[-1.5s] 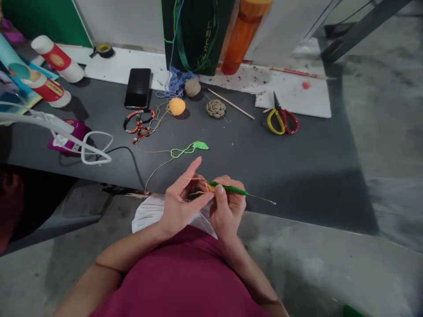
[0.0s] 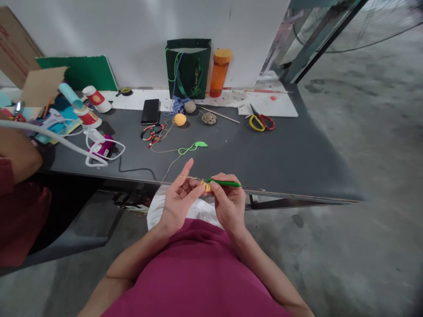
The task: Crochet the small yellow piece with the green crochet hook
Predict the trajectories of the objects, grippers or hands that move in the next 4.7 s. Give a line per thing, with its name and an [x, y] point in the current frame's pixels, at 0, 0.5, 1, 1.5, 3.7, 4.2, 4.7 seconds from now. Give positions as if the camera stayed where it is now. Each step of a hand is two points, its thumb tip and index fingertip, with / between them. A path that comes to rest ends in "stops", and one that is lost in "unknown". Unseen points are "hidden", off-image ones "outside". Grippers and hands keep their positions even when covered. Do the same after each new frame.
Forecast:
green crochet hook: [225, 183] [224, 183] [216, 184] [207, 179] [212, 186] [198, 177] [210, 183]
small yellow crochet piece: [206, 187] [206, 188] [198, 192] [193, 193] [199, 194] [185, 186] [192, 194]
left hand: [204, 186]/[192, 159] [207, 187]/[194, 160] [194, 178]/[188, 156] [186, 184]/[190, 170] [197, 180]/[199, 172] [180, 175]/[182, 166] [188, 180]/[189, 169]
right hand: [210, 182]/[212, 181] [210, 183]/[215, 182] [205, 183]/[206, 182] [195, 192]/[198, 178] unknown

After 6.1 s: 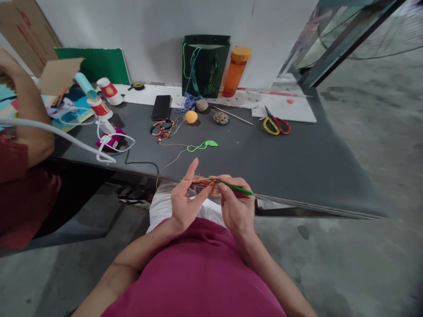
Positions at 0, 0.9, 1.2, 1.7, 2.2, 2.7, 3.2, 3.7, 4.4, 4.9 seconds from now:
green crochet hook: [235, 188] [234, 184] [234, 184] [234, 182] [238, 135] [238, 127] [247, 124] [242, 109] [229, 102] [231, 108]
small yellow crochet piece: [215, 189] [218, 191] [217, 191] [217, 189] [222, 144] [222, 135] [226, 131] [225, 122] [212, 115] [212, 121]
left hand: [214, 186]/[200, 160] [214, 191]/[205, 163] [215, 190]/[205, 161] [217, 192]/[204, 160] [220, 149]/[209, 119] [222, 132]/[211, 111] [228, 124]/[206, 108] [226, 115]/[214, 105] [208, 115]/[202, 107] [208, 117]/[203, 109]
right hand: [218, 184]/[222, 184] [219, 182]/[221, 182] [218, 182]/[219, 181] [220, 181]/[222, 180] [225, 132]/[226, 133] [225, 126]/[226, 129] [227, 124]/[226, 122] [229, 108]/[230, 113] [217, 102]/[218, 108] [221, 106]/[220, 116]

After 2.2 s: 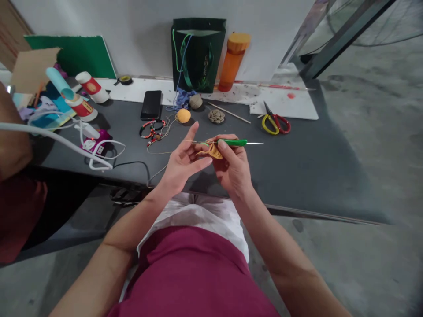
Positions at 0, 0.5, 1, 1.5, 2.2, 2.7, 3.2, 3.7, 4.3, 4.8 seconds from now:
green crochet hook: [232, 143] [233, 131] [243, 128] [238, 111] [223, 102] [224, 108] [229, 102] [236, 99] [238, 98] [234, 113]
small yellow crochet piece: [214, 151] [215, 140] [219, 136] [217, 126] [203, 118] [203, 124] [203, 123] [200, 124] stops
left hand: [213, 159]/[200, 122] [214, 139]/[202, 111] [221, 129]/[197, 107] [218, 118]/[206, 103] [199, 117]/[193, 106] [199, 119]/[193, 109] [196, 120]/[191, 106] [192, 122]/[186, 108] [193, 125]/[187, 109] [192, 129]/[189, 103]
right hand: [217, 140]/[218, 139] [218, 131]/[220, 133] [221, 128]/[219, 126] [222, 110]/[223, 115] [208, 102]/[210, 109] [213, 107]/[212, 117] [218, 102]/[215, 114] [219, 109]/[217, 109] [219, 109]/[215, 107] [211, 122]/[203, 109]

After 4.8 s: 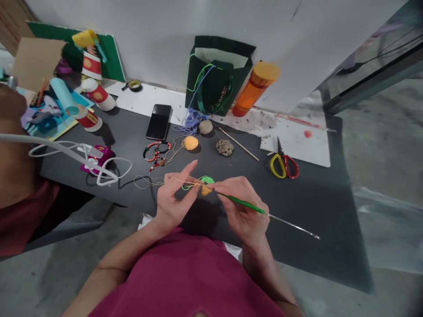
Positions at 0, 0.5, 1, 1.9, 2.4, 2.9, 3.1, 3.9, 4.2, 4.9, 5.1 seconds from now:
green crochet hook: [243, 203] [232, 212] [244, 204] [243, 191] [236, 213] [246, 198] [254, 197] [241, 201] [238, 204] [254, 193] [243, 196]
small yellow crochet piece: [206, 189] [206, 191] [210, 192] [212, 195] [211, 202] [215, 202] [214, 201] [213, 204] [212, 202] [210, 205] [214, 207]
left hand: [197, 185]/[198, 161] [206, 188]/[197, 159] [209, 188]/[204, 164] [200, 182]/[210, 174] [212, 195]/[207, 168] [215, 197]/[211, 172] [215, 197]/[212, 173] [215, 196]/[211, 175] [213, 195]/[209, 171] [213, 197]/[215, 178] [217, 200]/[215, 179]
right hand: [218, 195]/[212, 191] [210, 195]/[204, 193] [222, 196]/[224, 192] [224, 193]/[220, 190] [213, 201]/[212, 196] [231, 195]/[228, 194] [238, 195]/[235, 193] [222, 198]/[220, 194] [219, 197]/[218, 196] [245, 192]/[236, 193] [232, 194]/[225, 194]

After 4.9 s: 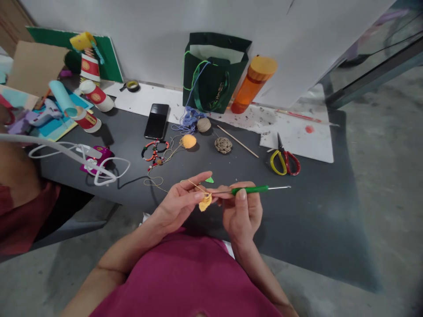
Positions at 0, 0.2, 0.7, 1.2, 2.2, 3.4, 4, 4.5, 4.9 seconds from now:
green crochet hook: [250, 189] [239, 193] [230, 210] [250, 193] [230, 185] [227, 186] [225, 185] [225, 189] [225, 200]
small yellow crochet piece: [205, 203] [209, 205] [205, 200] [202, 200] [211, 188] [207, 190] [208, 192] [209, 193] [207, 190]
left hand: [207, 194]/[211, 175] [211, 197]/[211, 176] [210, 193]/[205, 168] [209, 193]/[207, 169] [206, 188]/[201, 165] [206, 187]/[199, 163] [208, 191]/[196, 160] [208, 194]/[199, 164] [208, 192]/[199, 163]
right hand: [240, 189]/[232, 190] [227, 191]/[222, 191] [210, 196]/[211, 193] [235, 192]/[230, 191] [216, 183]/[212, 183] [212, 185]/[209, 183] [211, 184]/[208, 182] [212, 188]/[211, 187] [208, 190]/[209, 187]

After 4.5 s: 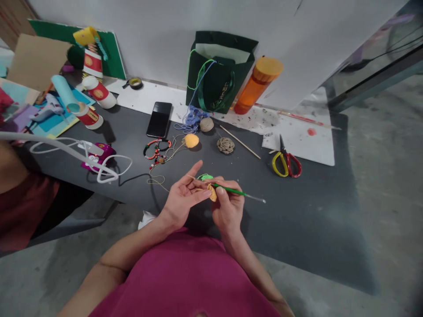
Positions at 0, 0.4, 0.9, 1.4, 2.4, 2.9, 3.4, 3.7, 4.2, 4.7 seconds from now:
green crochet hook: [229, 189] [229, 200] [232, 185] [239, 184] [246, 187] [248, 188] [249, 190] [251, 198] [241, 208] [232, 221]
left hand: [212, 193]/[203, 163] [212, 191]/[203, 162] [210, 196]/[206, 170] [205, 194]/[205, 176] [203, 192]/[201, 170] [203, 192]/[202, 171] [203, 191]/[201, 169] [204, 190]/[201, 170] [201, 191]/[205, 173] [205, 191]/[197, 164]
right hand: [216, 187]/[214, 186] [212, 190]/[213, 187] [220, 185]/[218, 185] [228, 187]/[222, 187] [232, 189]/[227, 188] [233, 189]/[229, 187] [232, 192]/[229, 191] [230, 196]/[223, 194] [217, 198]/[210, 192] [210, 204]/[210, 199]

